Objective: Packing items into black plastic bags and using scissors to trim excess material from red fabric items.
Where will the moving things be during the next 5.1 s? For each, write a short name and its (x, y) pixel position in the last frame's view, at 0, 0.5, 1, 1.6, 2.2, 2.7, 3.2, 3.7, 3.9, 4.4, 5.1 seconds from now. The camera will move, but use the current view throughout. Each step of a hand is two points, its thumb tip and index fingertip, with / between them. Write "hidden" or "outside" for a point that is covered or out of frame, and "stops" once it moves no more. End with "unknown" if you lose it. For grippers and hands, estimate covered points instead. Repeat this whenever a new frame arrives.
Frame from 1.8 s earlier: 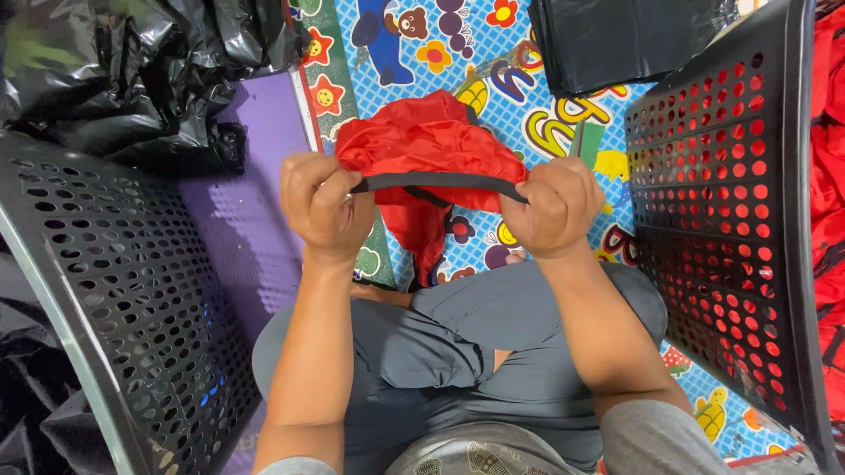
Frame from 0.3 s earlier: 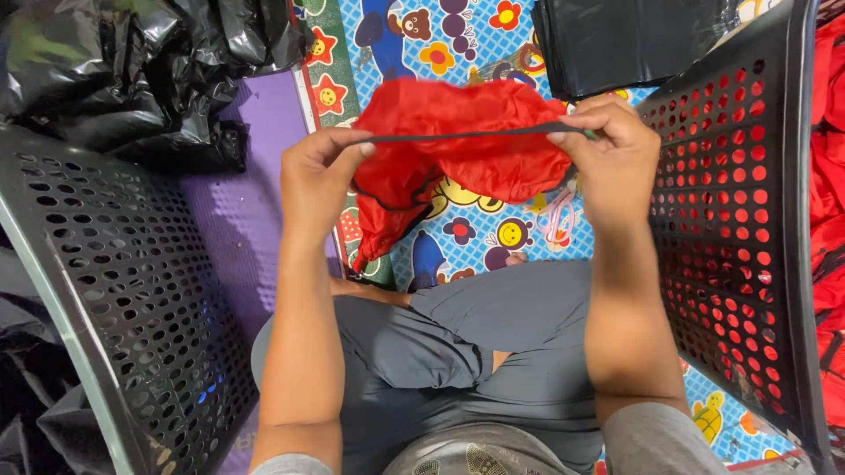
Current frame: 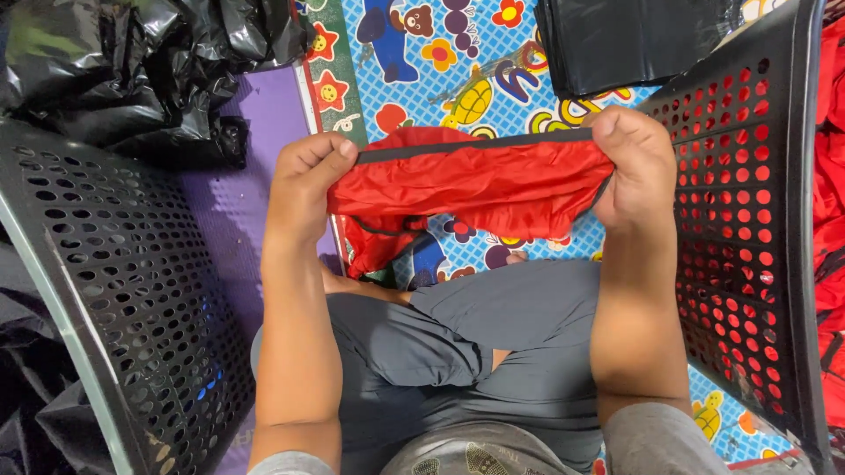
red fabric cover with black elastic trim: (456, 185) (452, 172) (449, 164) (413, 148) (422, 137) (385, 125) (396, 136) (397, 131) stops
left hand: (349, 145)/(352, 168) (356, 179)/(349, 171) (361, 174)/(368, 157) (259, 147)/(249, 144) (321, 134)/(323, 163) (387, 148)/(394, 140) (351, 146)/(354, 146) (364, 146)/(368, 133) (426, 166)/(417, 142) (425, 164)/(426, 154) (452, 183)/(445, 179)
right hand: (604, 124)/(597, 148) (611, 120)/(618, 126) (615, 109)/(611, 122) (638, 141)/(612, 167) (606, 140)/(610, 167) (477, 161)/(490, 173) (500, 157)/(504, 171) (481, 168)/(479, 168) (464, 182)/(466, 178) (464, 180)/(456, 180) (463, 169)/(469, 178)

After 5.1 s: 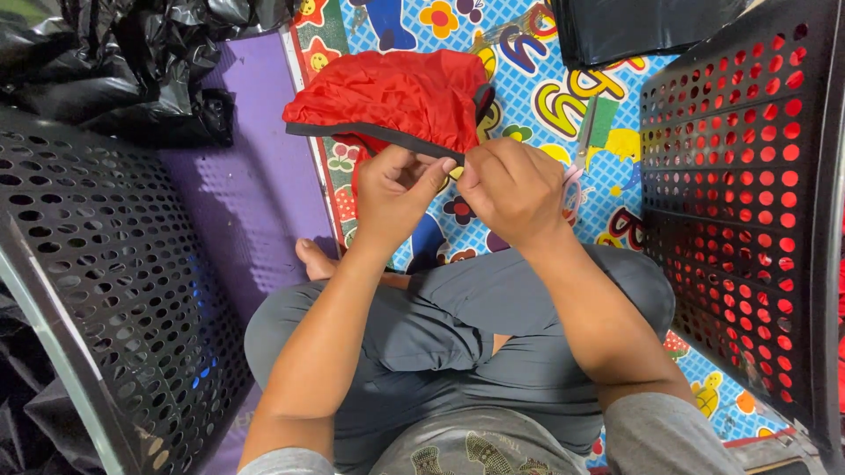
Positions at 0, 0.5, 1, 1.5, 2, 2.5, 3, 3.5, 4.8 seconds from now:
red fabric cover with black elastic trim: (393, 100) (391, 103) (400, 115) (421, 143) (430, 144) (436, 146) (434, 147) (424, 150) (456, 180)
left hand: (450, 163)/(444, 159) (434, 155)/(430, 147) (441, 162)/(423, 133) (405, 148)/(415, 162) (405, 153)/(405, 152) (416, 155)/(423, 157) (399, 149)/(388, 147) (382, 148)/(394, 152) (387, 200)/(403, 217)
right hand: (463, 148)/(469, 158) (455, 162)/(466, 156) (488, 143)/(476, 142) (511, 147)/(497, 155) (540, 127)/(525, 136) (511, 134)/(507, 111) (498, 141)/(494, 141) (508, 130)/(507, 131) (607, 235)/(585, 216)

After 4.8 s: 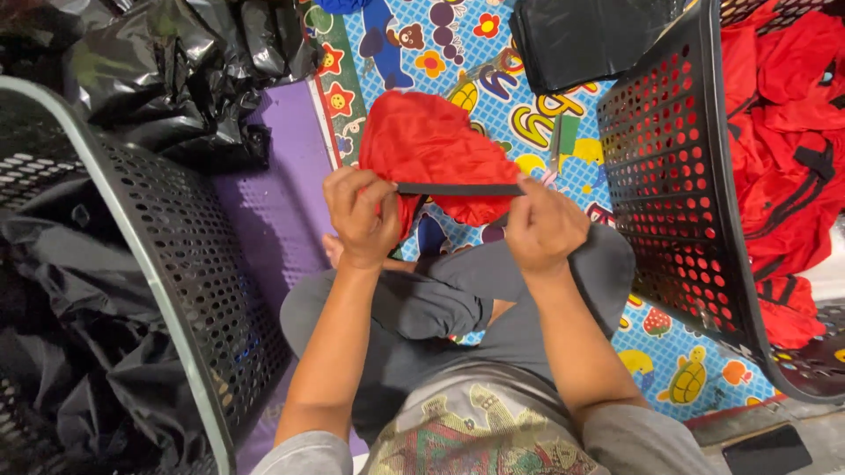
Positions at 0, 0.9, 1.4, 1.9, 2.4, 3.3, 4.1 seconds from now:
red fabric cover with black elastic trim: (429, 156) (412, 180) (443, 181) (459, 187) (473, 189) (479, 284) (466, 267)
left hand: (384, 176)/(395, 186) (414, 229)/(394, 227) (397, 225)/(375, 203) (410, 229)/(394, 210) (410, 225)/(422, 215) (460, 267)/(476, 274) (423, 262)/(428, 275)
right hand: (535, 185)/(517, 172) (475, 263)/(455, 256) (555, 217)/(514, 247) (613, 219)/(567, 233) (621, 227)/(585, 244) (506, 260)/(501, 240) (600, 217)/(601, 237)

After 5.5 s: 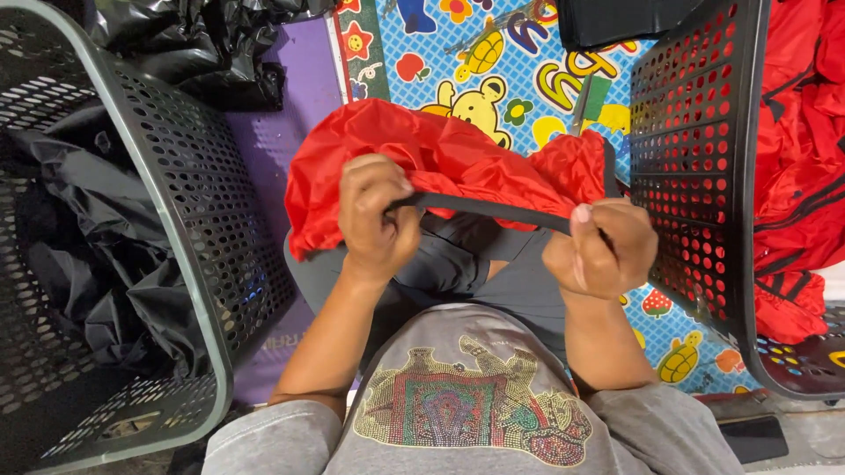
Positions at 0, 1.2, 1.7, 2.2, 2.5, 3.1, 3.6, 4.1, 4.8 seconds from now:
red fabric cover with black elastic trim: (442, 169) (423, 173) (450, 198) (451, 205) (451, 206) (449, 177) (429, 210) (431, 207) (440, 205)
left hand: (402, 178)/(412, 189) (426, 191)/(426, 192) (453, 227)/(465, 207) (420, 201)/(432, 222) (432, 227)/(439, 225) (438, 216)/(435, 220) (440, 210)/(448, 213) (441, 209)/(449, 212) (426, 194)/(432, 189)
right hand: (581, 200)/(563, 210) (565, 181)/(563, 185) (515, 202)/(508, 208) (542, 189)/(533, 205) (526, 188)/(521, 203) (453, 213)/(446, 211) (466, 194)/(460, 203) (457, 203)/(455, 203) (557, 156)/(572, 148)

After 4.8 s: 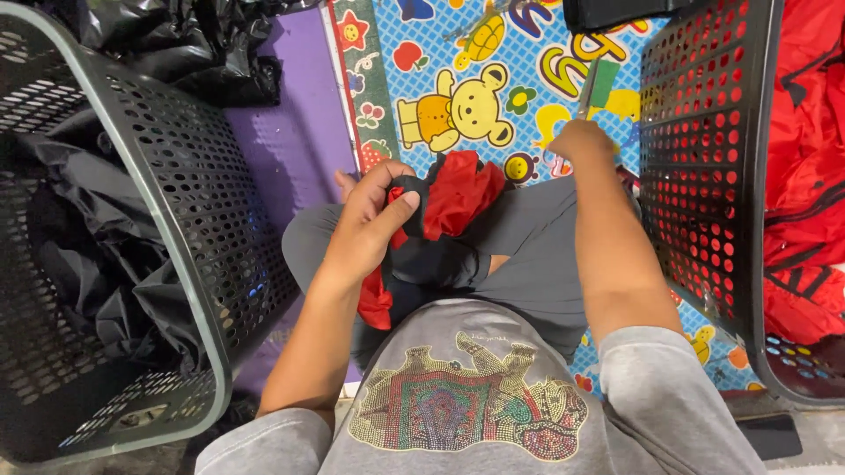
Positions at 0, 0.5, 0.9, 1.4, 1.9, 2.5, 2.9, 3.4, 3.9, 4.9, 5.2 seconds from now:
red fabric cover with black elastic trim: (429, 205) (424, 210) (401, 207) (398, 213) (390, 209) (389, 211) (391, 214) (359, 204) (362, 211) (370, 215) (364, 219)
pink-handled scissors: (582, 111) (573, 103) (560, 111) (446, 209) (394, 257) (369, 264) (403, 249) (340, 276) (337, 271) (307, 286) (309, 284)
left hand: (414, 193)/(420, 188) (410, 196)/(412, 189) (388, 194)/(392, 190) (389, 201)/(393, 193) (390, 208)/(397, 198) (390, 215)/(395, 209) (387, 212)/(397, 204) (392, 221)/(398, 218) (388, 227)/(394, 223) (385, 231)/(389, 228) (385, 234)/(385, 236)
right hand: (559, 146)/(574, 137) (552, 140)/(574, 129) (556, 138)/(559, 135) (507, 256)/(521, 207) (492, 285)/(495, 251) (507, 270)/(495, 247) (497, 278)/(504, 241) (514, 265)/(509, 239) (517, 247)/(521, 230) (519, 261)/(502, 245) (514, 258)/(499, 244)

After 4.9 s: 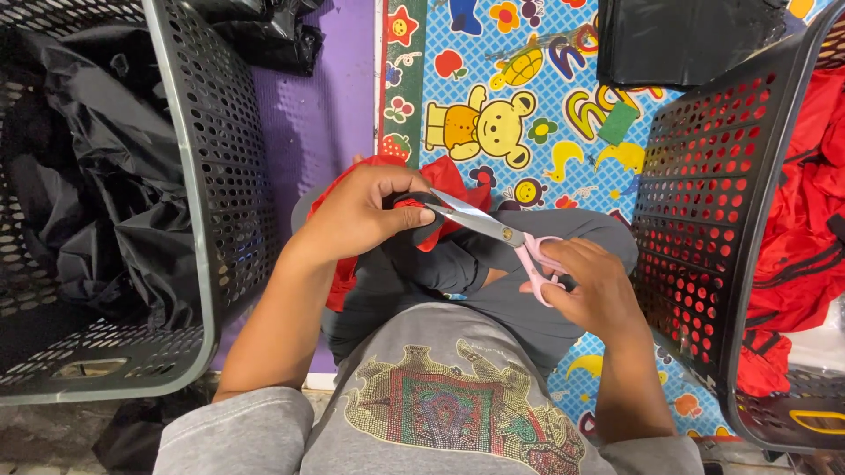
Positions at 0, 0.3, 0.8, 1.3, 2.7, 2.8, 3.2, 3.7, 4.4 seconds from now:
red fabric cover with black elastic trim: (416, 201) (413, 202) (416, 196) (427, 184) (419, 187) (419, 187) (415, 188) (415, 194) (399, 192)
pink-handled scissors: (508, 235) (506, 236) (531, 220) (516, 232) (512, 230) (511, 231) (509, 229) (523, 228) (504, 226)
left hand: (427, 219)/(431, 217) (430, 222)/(430, 224) (430, 211)/(434, 205) (425, 200)/(431, 198) (425, 206)/(431, 205) (425, 208)/(431, 207) (424, 212)/(429, 211) (425, 213)/(431, 209) (419, 220)/(420, 217)
right hand: (545, 276)/(536, 257) (541, 273)/(531, 256) (531, 278)/(539, 254) (538, 280)/(537, 255) (542, 267)/(546, 254) (542, 266)/(545, 252) (534, 263)/(545, 250) (550, 273)/(550, 256) (534, 261)/(542, 245)

